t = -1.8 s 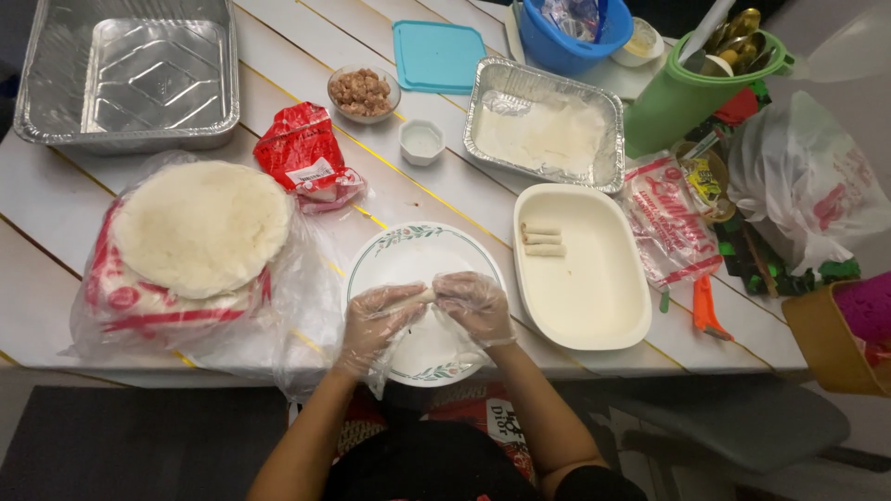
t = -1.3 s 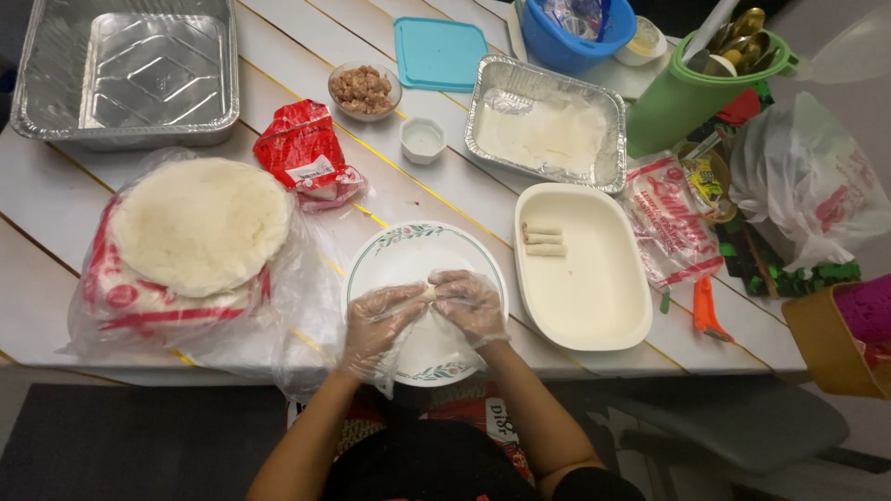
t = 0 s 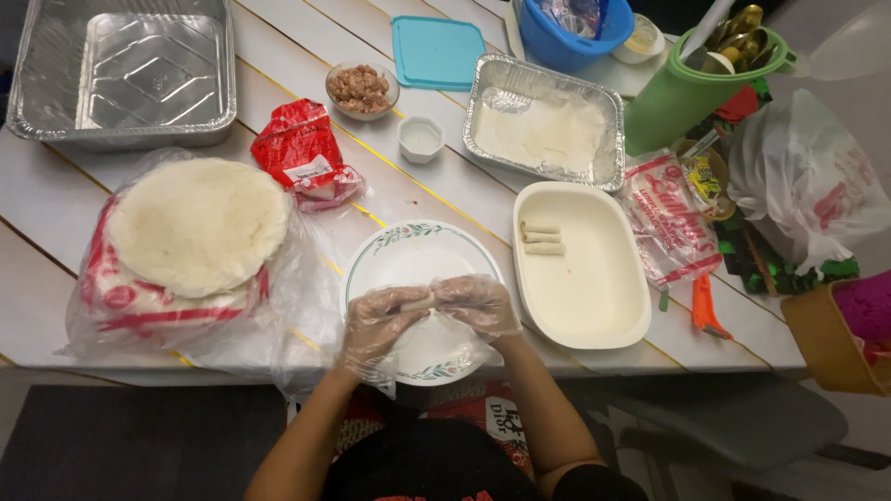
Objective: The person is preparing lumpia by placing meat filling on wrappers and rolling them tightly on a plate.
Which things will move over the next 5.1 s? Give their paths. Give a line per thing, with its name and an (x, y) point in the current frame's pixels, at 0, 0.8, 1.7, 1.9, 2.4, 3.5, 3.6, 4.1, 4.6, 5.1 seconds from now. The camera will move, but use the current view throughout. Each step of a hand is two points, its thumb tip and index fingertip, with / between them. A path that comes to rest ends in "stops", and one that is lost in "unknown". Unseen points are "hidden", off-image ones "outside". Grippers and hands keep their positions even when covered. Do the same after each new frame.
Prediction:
rolled lumpia: (429, 298) (447, 301) (546, 252) stops
thin lumpia wrapper: hidden hidden hidden hidden hidden (563, 118) (564, 135) (451, 259) (437, 289) (427, 290)
left hand: (429, 311)/(425, 296) (445, 318)/(435, 303) (399, 209)/(399, 195) (400, 207)/(400, 194) (388, 199)/(384, 182) (391, 187)/(398, 173) (407, 203)/(407, 177) (424, 276)/(408, 245) (394, 290)/(388, 253) (391, 274)/(384, 247)
right hand: (443, 309)/(441, 296) (456, 316)/(459, 295) (565, 266)/(571, 247) (548, 258)/(552, 248) (558, 209)/(554, 207) (587, 100)/(586, 87) (575, 110)/(573, 102) (454, 242)/(451, 230) (451, 238)/(453, 223) (444, 230)/(453, 217)

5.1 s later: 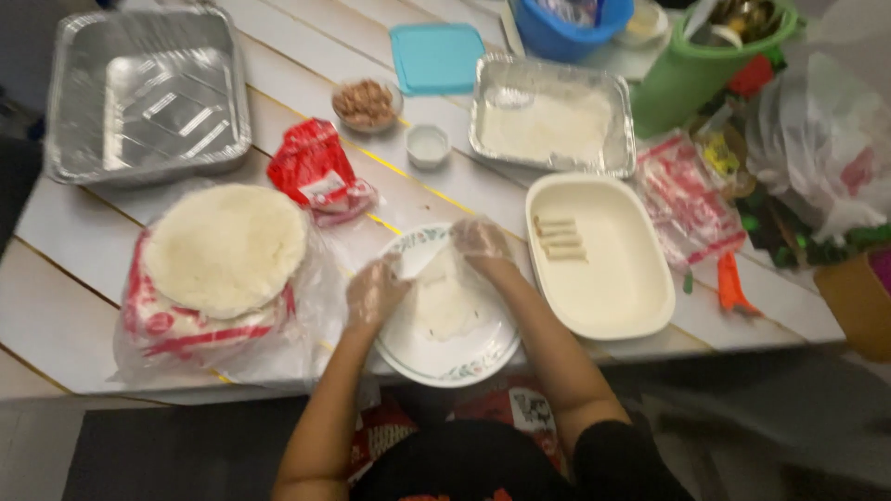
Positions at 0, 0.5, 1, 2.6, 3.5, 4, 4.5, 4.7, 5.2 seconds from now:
left hand: (409, 284)/(400, 258) (418, 275)/(418, 258) (393, 216)/(388, 202) (365, 213)/(371, 213) (368, 217)/(369, 224) (368, 215)/(369, 221) (365, 213)/(369, 216) stops
right hand: (458, 235)/(465, 221) (460, 239)/(456, 230) (450, 163)/(441, 154) (380, 94)/(379, 87) (367, 66)/(364, 60) (378, 94)/(385, 85) (381, 72)/(383, 69) (378, 69)/(375, 60) (364, 64)/(366, 54)

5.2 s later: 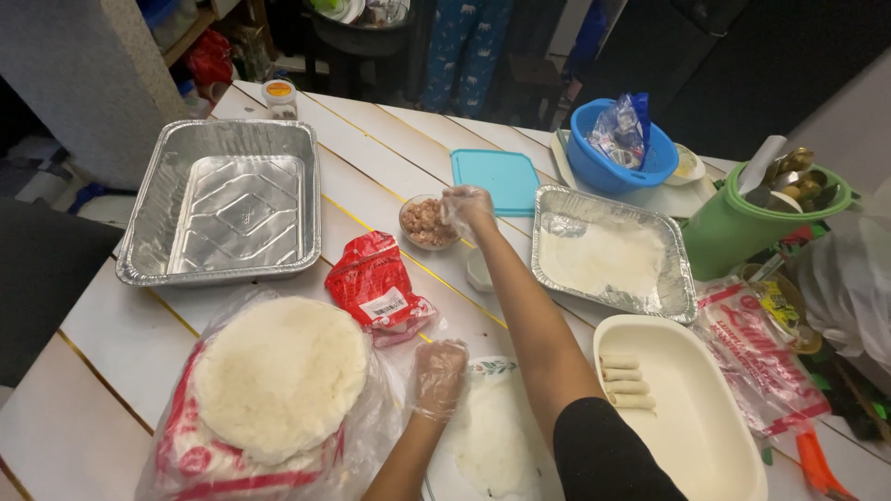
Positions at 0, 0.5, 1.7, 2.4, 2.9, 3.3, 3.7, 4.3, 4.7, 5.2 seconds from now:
portion of meat filling: hidden (449, 206) (545, 313) (547, 465) (529, 483) (515, 464) (516, 464) (518, 466) (523, 468) (516, 473)
left hand: (431, 345)/(434, 347) (431, 344)/(440, 343) (462, 365)/(456, 365) (498, 492)/(488, 496) (500, 487)/(498, 475) (501, 468)/(499, 462) (514, 479)/(510, 471) (515, 476)/(513, 460) (515, 476)/(515, 464) (505, 479)/(504, 473)
right hand: (444, 200)/(448, 192) (450, 200)/(448, 189) (544, 322)/(542, 312) (542, 471)/(538, 457) outside/(532, 467) (525, 486)/(525, 474) (523, 487)/(519, 474) (525, 479)/(522, 459) (530, 485)/(525, 463) (526, 491)/(521, 484)

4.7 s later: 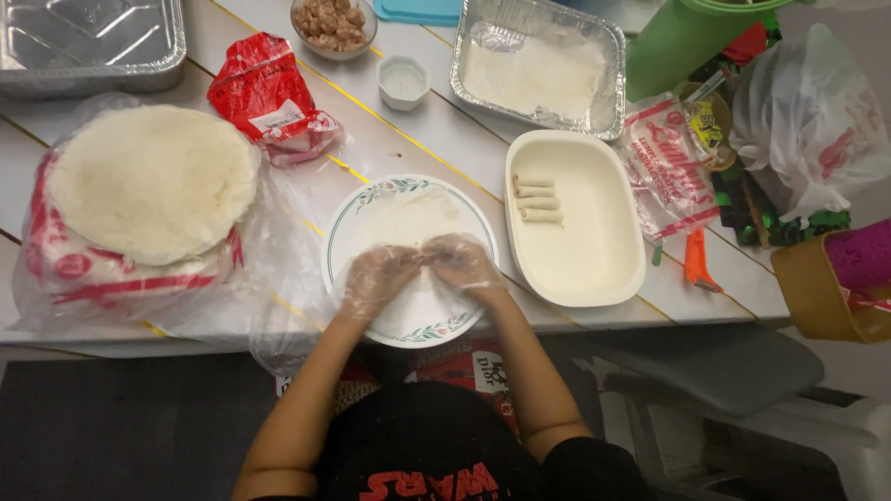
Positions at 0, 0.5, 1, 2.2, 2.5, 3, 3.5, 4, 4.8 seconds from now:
right hand: (425, 270)/(421, 252) (421, 274)/(415, 268) (430, 273)/(424, 267) (427, 272)/(425, 265) (433, 276)/(427, 269) (445, 267)/(439, 254) (427, 273)/(421, 265) stops

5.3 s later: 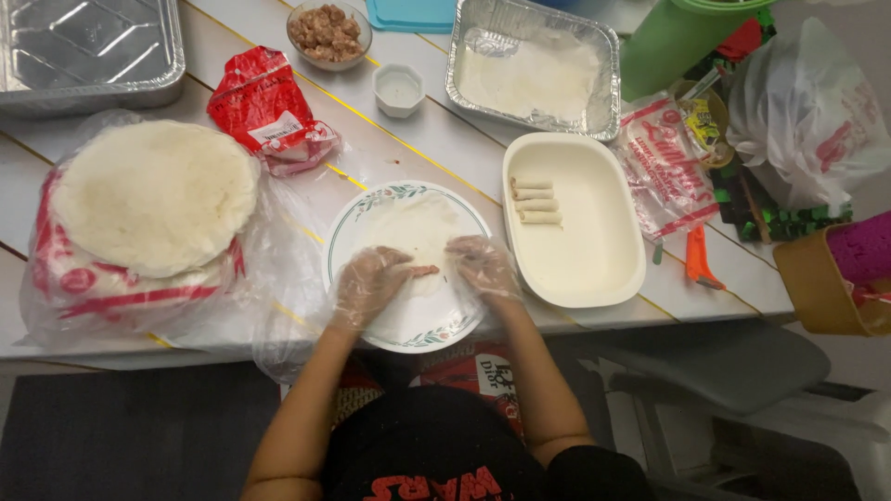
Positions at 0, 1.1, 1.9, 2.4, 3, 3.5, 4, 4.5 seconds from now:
thin lumpia wrapper: (414, 241) (405, 240) (416, 237) (421, 233) (431, 248) (428, 247) (424, 255) (410, 246)
left hand: (419, 269)/(411, 261) (340, 257)/(341, 249) (387, 273)/(399, 260) (373, 240)/(386, 224) (459, 205)/(450, 214) (447, 219)/(453, 208) (420, 220)/(403, 235) (375, 197)/(368, 212)
right hand: (450, 269)/(444, 251) (378, 277)/(379, 272) (419, 277)/(419, 255) (413, 283)/(414, 265) (471, 274)/(470, 255) (472, 275)/(468, 260) (468, 273)/(463, 260) (437, 281)/(419, 264)

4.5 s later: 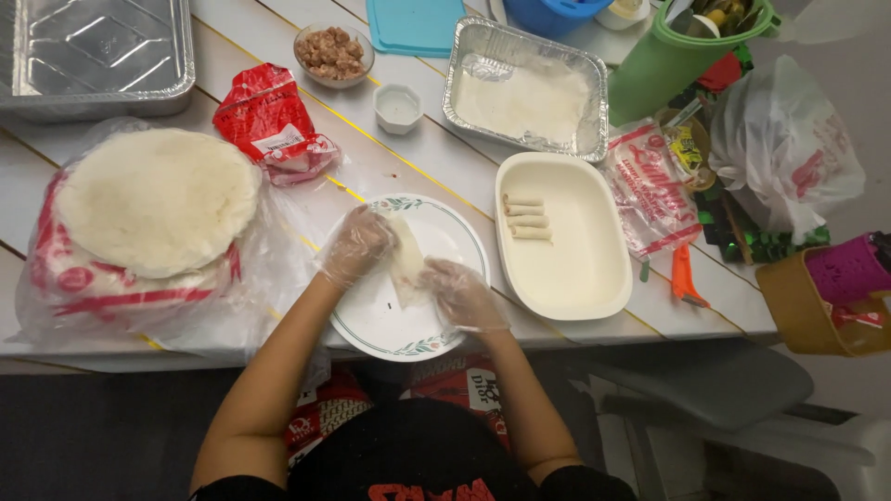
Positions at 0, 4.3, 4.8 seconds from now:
left hand: (372, 212)/(365, 226) (345, 242)/(377, 234) (371, 277)/(392, 269)
right hand: (430, 295)/(413, 278) (426, 246)/(401, 227) (439, 273)/(417, 263)

